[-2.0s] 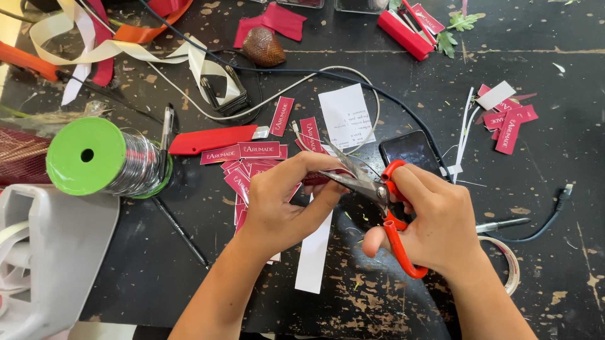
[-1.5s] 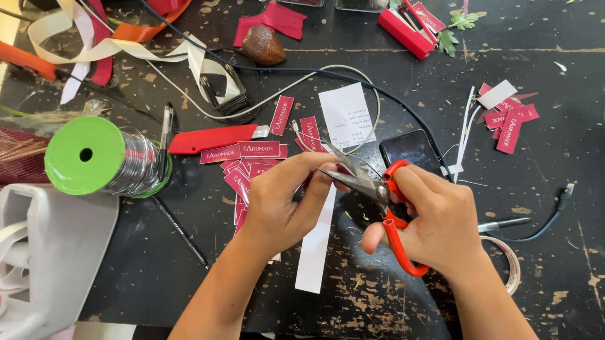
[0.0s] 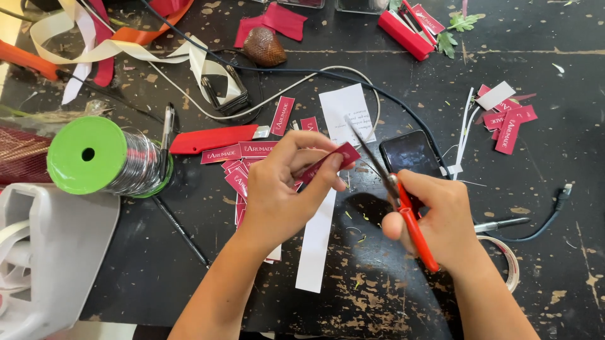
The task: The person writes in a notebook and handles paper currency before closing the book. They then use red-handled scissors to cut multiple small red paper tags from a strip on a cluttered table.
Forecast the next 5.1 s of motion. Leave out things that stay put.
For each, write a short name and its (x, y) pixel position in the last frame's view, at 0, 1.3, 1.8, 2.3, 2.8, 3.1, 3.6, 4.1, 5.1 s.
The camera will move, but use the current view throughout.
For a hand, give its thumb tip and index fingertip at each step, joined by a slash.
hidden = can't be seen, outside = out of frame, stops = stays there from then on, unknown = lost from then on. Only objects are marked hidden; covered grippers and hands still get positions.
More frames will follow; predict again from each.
red-handled scissors: (394, 189) (433, 166) (384, 195) (385, 199) (385, 198) (384, 199) (385, 200) (386, 201) (395, 185)
small red paper tag: (331, 161) (313, 156) (319, 181) (325, 185) (324, 186) (335, 180) (333, 188) (334, 190) (327, 178)
left hand: (338, 158)/(332, 152) (322, 153)/(333, 159) (332, 180)/(340, 173) (333, 190)/(340, 178) (336, 192)/(340, 178) (328, 184)/(338, 179) (326, 183)/(338, 180) (325, 183)/(333, 195) (341, 176)/(351, 165)
right hand: (388, 228)/(423, 213) (456, 212)/(401, 198) (359, 247)/(408, 212) (358, 253)/(414, 212) (361, 252)/(415, 213) (360, 250)/(417, 213) (350, 243)/(422, 216) (354, 242)/(420, 218) (361, 200)/(392, 203)

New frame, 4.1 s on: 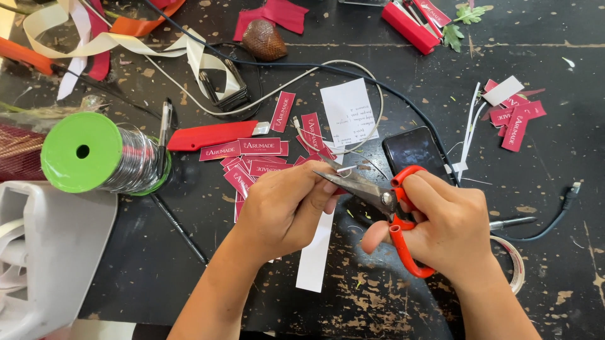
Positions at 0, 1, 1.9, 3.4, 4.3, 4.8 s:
red-handled scissors: (389, 200) (399, 184) (437, 153) (380, 192) stops
small red paper tag: (336, 189) (328, 177) (355, 161) (344, 156) stops
left hand: (326, 182)/(334, 195) (342, 175)/(353, 163) (367, 178)/(364, 159) (351, 172)/(330, 141) (348, 171)/(325, 139) (347, 171)/(324, 140)
right hand: (356, 243)/(424, 218) (363, 199)/(395, 202) (375, 182)/(402, 194) (361, 226)/(400, 213) (356, 216)/(398, 216) (358, 209)/(408, 217)

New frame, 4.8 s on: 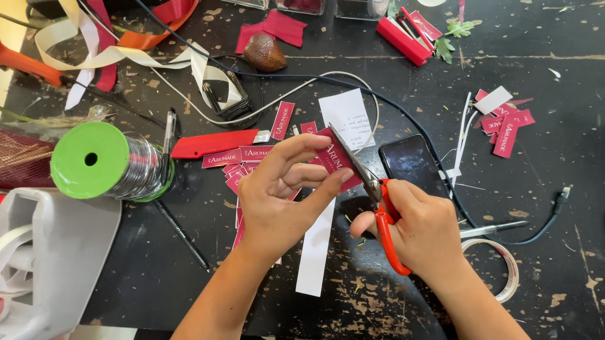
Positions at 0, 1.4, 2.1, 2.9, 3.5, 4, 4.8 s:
red-handled scissors: (375, 192) (378, 190) (377, 190) (377, 187) (391, 176) (415, 157) outside
small red paper tag: (338, 161) (350, 170) (350, 169) (352, 169) (345, 160) (354, 183) outside
left hand: (344, 175)/(322, 146) (358, 183)/(338, 143) (358, 185)/(339, 141) (360, 186)/(343, 146) (354, 175)/(333, 136) (355, 181)/(348, 158) outside
right hand: (355, 213)/(403, 220) (350, 219)/(396, 214) (365, 228)/(387, 212) (358, 212)/(393, 213) (371, 197)/(396, 201) (358, 189)/(385, 196) outside

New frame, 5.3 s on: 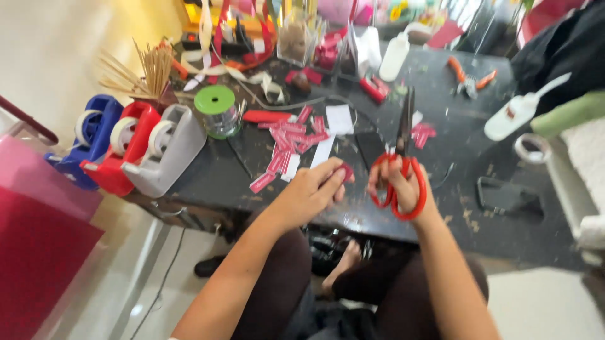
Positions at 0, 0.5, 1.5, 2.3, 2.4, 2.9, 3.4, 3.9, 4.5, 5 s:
red-handled scissors: (400, 151) (368, 189) (399, 194) (367, 205) (368, 204) (371, 229) (363, 265) (354, 280) (351, 250) (369, 220)
small red paper tag: (346, 173) (333, 165) (364, 180) (352, 163) (353, 164) (352, 187) (340, 230) (323, 236) (327, 215) (349, 182)
left hand: (340, 174)/(349, 182) (346, 163)/(345, 174) (365, 188)/(372, 183) (358, 178)/(354, 167) (358, 180)/(355, 167) (361, 204)/(353, 186) (349, 252)/(341, 221) (333, 260)/(323, 231) (340, 235)/(326, 209) (359, 200)/(349, 176)
right hand: (392, 160)/(384, 182) (379, 199)/(364, 209) (365, 194)/(368, 191) (362, 218)/(365, 212) (362, 219)/(366, 212) (363, 244)/(367, 234) (342, 295)/(363, 265) (331, 311)/(356, 282) (330, 264)/(348, 259) (346, 236)/(370, 223)

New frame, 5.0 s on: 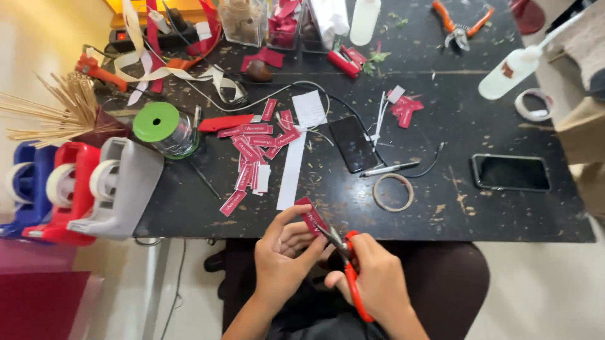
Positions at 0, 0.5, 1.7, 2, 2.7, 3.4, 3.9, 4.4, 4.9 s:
red-handled scissors: (344, 249) (349, 278) (325, 334) (325, 332) (324, 326) (323, 328) (323, 325) (321, 326) (323, 319)
small red paper tag: (312, 218) (309, 243) (274, 305) (274, 304) (267, 299) (271, 302) (268, 299) (270, 300) (269, 294)
left hand: (326, 239)/(312, 210) (320, 266)/(301, 229) (291, 330)/(260, 294) (292, 328)/(261, 293) (285, 322)/(254, 289) (289, 324)/(260, 291) (288, 320)/(256, 291) (285, 324)/(257, 288) (287, 315)/(260, 286)
right hand: (318, 275)/(346, 251) (322, 320)/(361, 283) outside/(338, 322) outside/(340, 328) outside/(338, 320) outside/(342, 330) outside/(344, 332) outside/(336, 324) outside/(343, 324)

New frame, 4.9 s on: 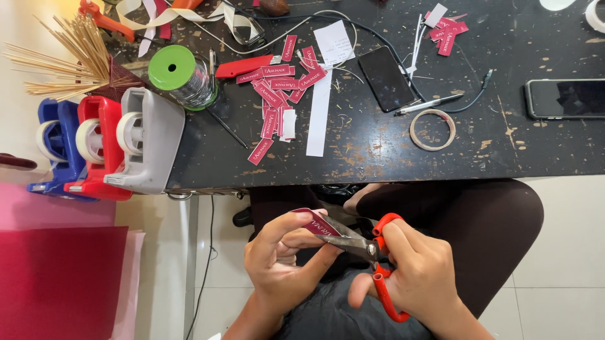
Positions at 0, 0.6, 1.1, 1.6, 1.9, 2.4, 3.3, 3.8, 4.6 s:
red-handled scissors: (372, 249) (370, 248) (369, 245) (367, 241) (367, 229) (364, 221) (381, 210) (366, 223) (374, 232)
small red paper tag: (317, 225) (314, 224) (314, 224) (308, 202) (316, 187) (333, 184) (336, 198) (335, 192) (335, 207)
left hand: (337, 246)/(308, 217) (337, 245)/(304, 216) (338, 244)/(304, 213) (314, 222)/(306, 196) (285, 209)/(318, 190) (339, 195)/(331, 174) (337, 196)/(335, 187) (334, 197)/(330, 183) (341, 214)/(329, 199)
right hand: (344, 300)/(393, 254) (340, 294)/(391, 253) (333, 279)/(391, 253) (347, 280)/(381, 249) (355, 269)/(385, 245) (350, 257)/(376, 237) (370, 235)/(392, 229) (352, 251)/(381, 243) (351, 267)/(388, 246)

